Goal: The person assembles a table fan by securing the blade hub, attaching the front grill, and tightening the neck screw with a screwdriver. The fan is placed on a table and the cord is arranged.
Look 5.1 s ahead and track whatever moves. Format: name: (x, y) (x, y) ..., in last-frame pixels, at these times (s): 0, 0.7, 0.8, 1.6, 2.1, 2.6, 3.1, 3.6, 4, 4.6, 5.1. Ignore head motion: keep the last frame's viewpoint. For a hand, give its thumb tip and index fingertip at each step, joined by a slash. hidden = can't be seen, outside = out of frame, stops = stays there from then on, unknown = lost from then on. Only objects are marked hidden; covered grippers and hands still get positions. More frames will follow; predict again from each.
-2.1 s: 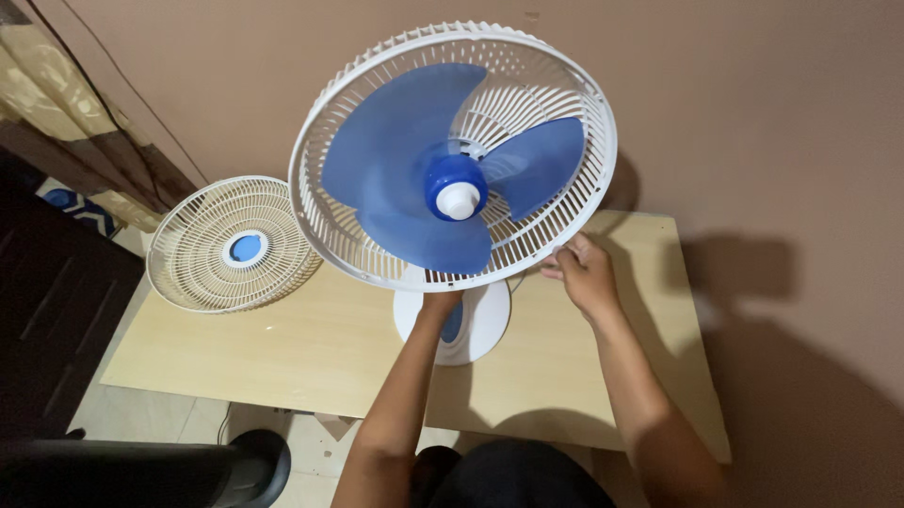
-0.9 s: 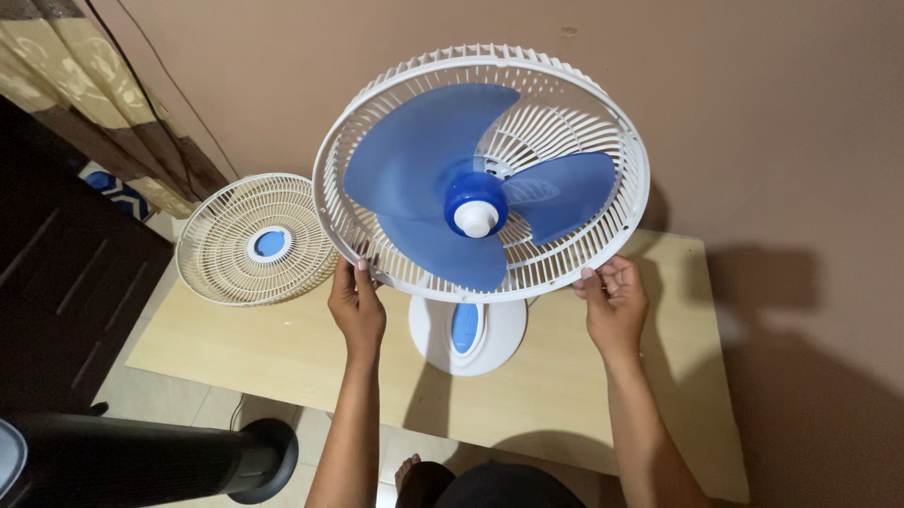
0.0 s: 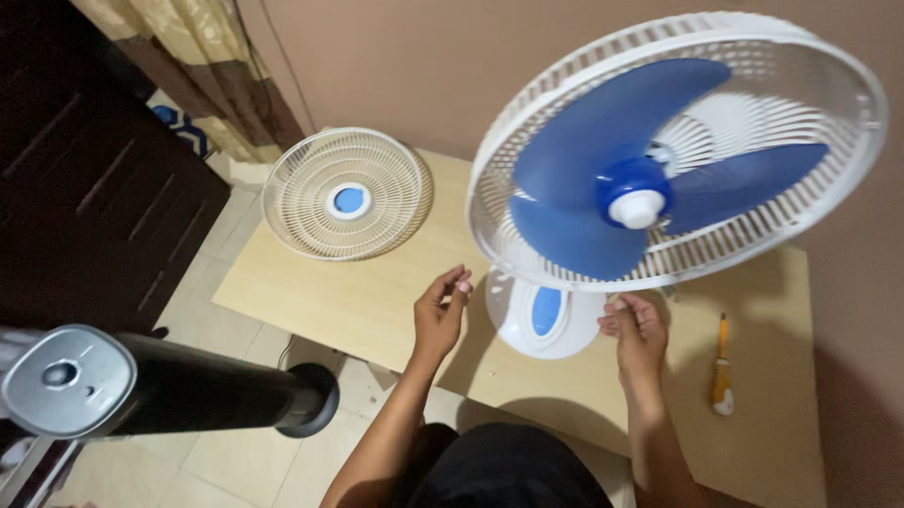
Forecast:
white front grill with blue center: (347, 198) (350, 190) (352, 189) (228, 90) (191, 180) (555, 222) (599, 273) (597, 256) (577, 261) (589, 238) (587, 234)
left hand: (464, 284)/(461, 267) (366, 263)/(353, 239) (367, 261)/(359, 241) (239, 228)/(208, 221) (207, 305)/(209, 262) (368, 310)/(395, 274) (416, 300)/(438, 259) (450, 324)/(480, 289) (440, 271)/(413, 207) (471, 258)/(413, 201) (474, 254)/(409, 193)
right hand: (620, 304)/(621, 297) (511, 324)/(510, 317) (512, 325)/(511, 319) (518, 323)/(518, 316) (605, 326)/(601, 301) (762, 327)/(765, 234) (679, 336)/(727, 270) (640, 357)/(656, 316) (693, 327)/(737, 271) (717, 273)/(752, 221) (711, 270)/(742, 221)

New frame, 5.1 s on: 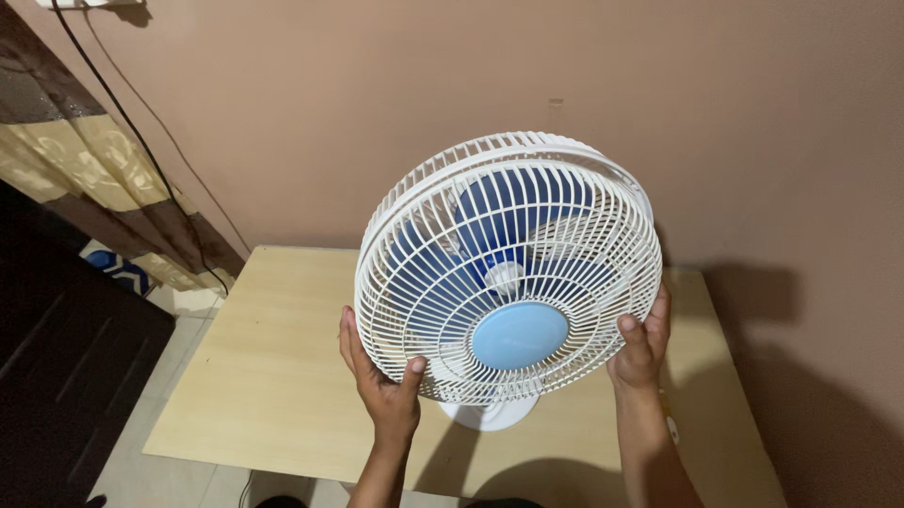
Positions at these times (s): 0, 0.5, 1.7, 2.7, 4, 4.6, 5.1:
left hand: (422, 356)/(351, 314) (423, 351)/(345, 306) (423, 330)/(346, 274) (429, 317)/(338, 247) (459, 287)/(391, 187) (490, 252)/(398, 162) (490, 249)/(423, 165)
right hand: (627, 317)/(640, 267) (625, 319)/(637, 270) (613, 332)/(624, 289) (598, 325)/(619, 291) stops

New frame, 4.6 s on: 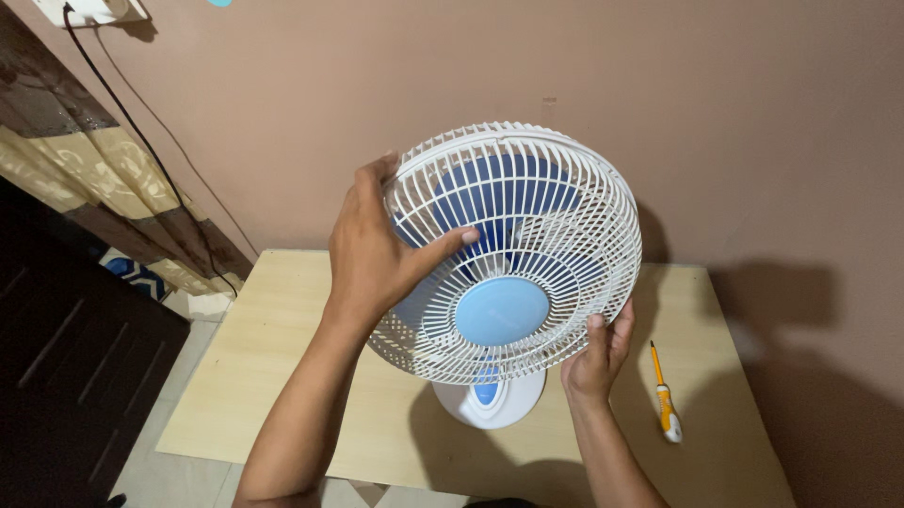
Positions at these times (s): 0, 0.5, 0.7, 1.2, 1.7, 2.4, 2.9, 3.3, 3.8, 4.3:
white front grill with blue center: (501, 289) (499, 290) (499, 290) (491, 293) (487, 292) (489, 289) (481, 287) (492, 281) stops
left hand: (473, 236)/(385, 154) (473, 233)/(409, 156) (470, 231)/(407, 157) (454, 237)/(395, 156) (446, 229)/(393, 150) (440, 251)/(371, 148) (392, 302)/(338, 252) (425, 349)/(417, 310) (425, 345)/(416, 302) (423, 342)/(417, 302)
right hand: (596, 315)/(618, 284) (597, 315)/(618, 283) (596, 316)/(620, 284) (589, 326)/(620, 291) (585, 330)/(623, 300) (587, 328)/(623, 294) (584, 323)/(619, 291) (588, 321)/(619, 289) (587, 321)/(623, 286) (587, 265)/(638, 197)

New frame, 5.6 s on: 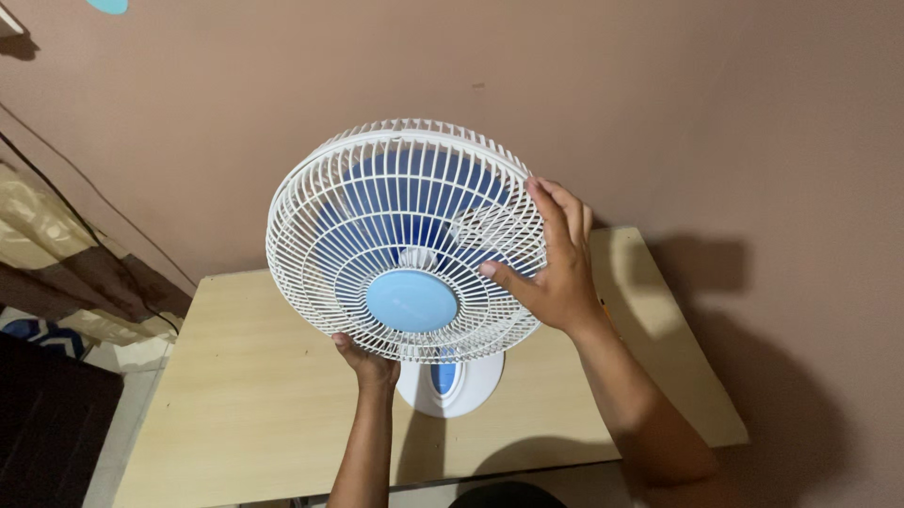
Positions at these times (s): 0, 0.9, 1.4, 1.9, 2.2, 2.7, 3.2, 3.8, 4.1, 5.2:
white table fan with blue blades: (420, 257) (418, 259) (419, 258) (426, 255) (397, 265) (386, 270) (391, 267) (406, 266) (412, 263) (401, 255)
white front grill with blue center: (411, 278) (413, 280) (414, 278) (434, 273) (410, 282) (404, 286) (409, 284) (420, 283) (421, 280) (385, 273)
left hand: (332, 338)/(355, 297) (337, 335)/(361, 293) (338, 336)/(361, 295) (350, 334)/(341, 294) (309, 316)/(253, 247) (317, 281)/(277, 177) (321, 269)/(293, 189) (317, 258)/(295, 185) (323, 275)/(283, 178) (268, 267)/(254, 209)
right hand: (481, 271)/(534, 183) (490, 270)/(536, 182) (489, 269)/(529, 180) (509, 259)/(543, 171) (499, 259)/(534, 174) (509, 258)/(533, 178) (506, 261)/(535, 176) (519, 283)/(543, 234) (523, 311)/(512, 270) (521, 290)/(530, 236)

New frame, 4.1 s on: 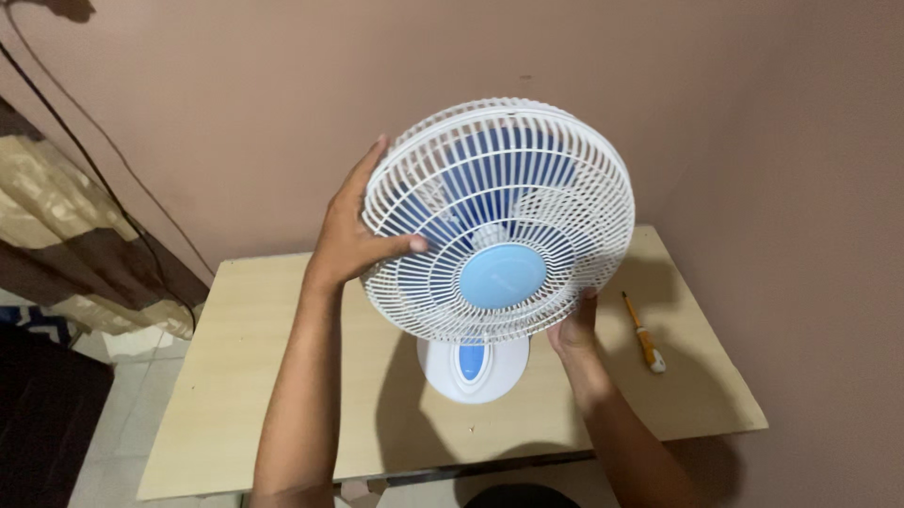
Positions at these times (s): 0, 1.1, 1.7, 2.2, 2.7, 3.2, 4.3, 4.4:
white front grill with blue center: (500, 254) (467, 245) (468, 250) (475, 244) (479, 242) (504, 240) (520, 251) (521, 250)
left hand: (425, 239)/(386, 142) (360, 233)/(334, 178) (362, 241)/(331, 192) (377, 242)/(347, 193) (375, 260)/(347, 202) (398, 291)/(370, 236) (430, 325)/(405, 274) (440, 329)/(428, 285)
right hand: (591, 290)/(569, 253) (601, 265)/(597, 218) (599, 264)/(594, 218) (587, 272)/(587, 232) (589, 281)/(593, 241) (596, 267)/(584, 238) (584, 283)/(579, 250) (577, 291)/(574, 255)

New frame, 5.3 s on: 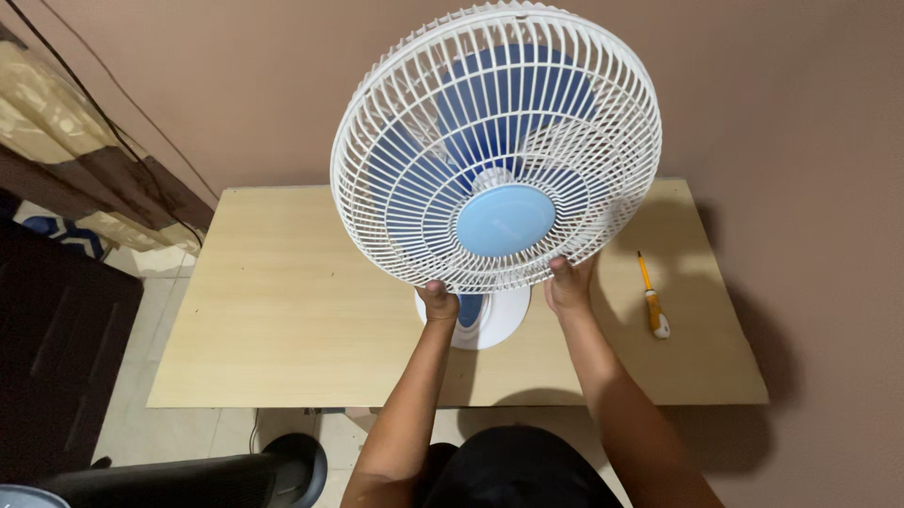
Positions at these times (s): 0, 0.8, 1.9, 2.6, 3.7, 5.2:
white table fan with blue blades: (493, 178) (480, 181) (477, 199) (468, 210) (476, 216) (488, 214)
white front grill with blue center: (501, 193) (482, 202) (471, 228) (465, 239) (478, 244) (489, 245)
yellow screwdriver: (651, 298) (651, 298) (651, 298) (651, 298) (645, 296) (635, 202)
left hand: (432, 289)/(432, 246) (395, 280)/(402, 241) (377, 229)/(338, 138) (375, 239)/(339, 150) (384, 294)/(301, 216) (475, 258)/(414, 84)
right hand: (558, 265)/(582, 209) (619, 248)/(608, 193) (537, 247)/(626, 154) (533, 266)/(620, 175) (641, 321)/(659, 309) (653, 244)/(642, 222)

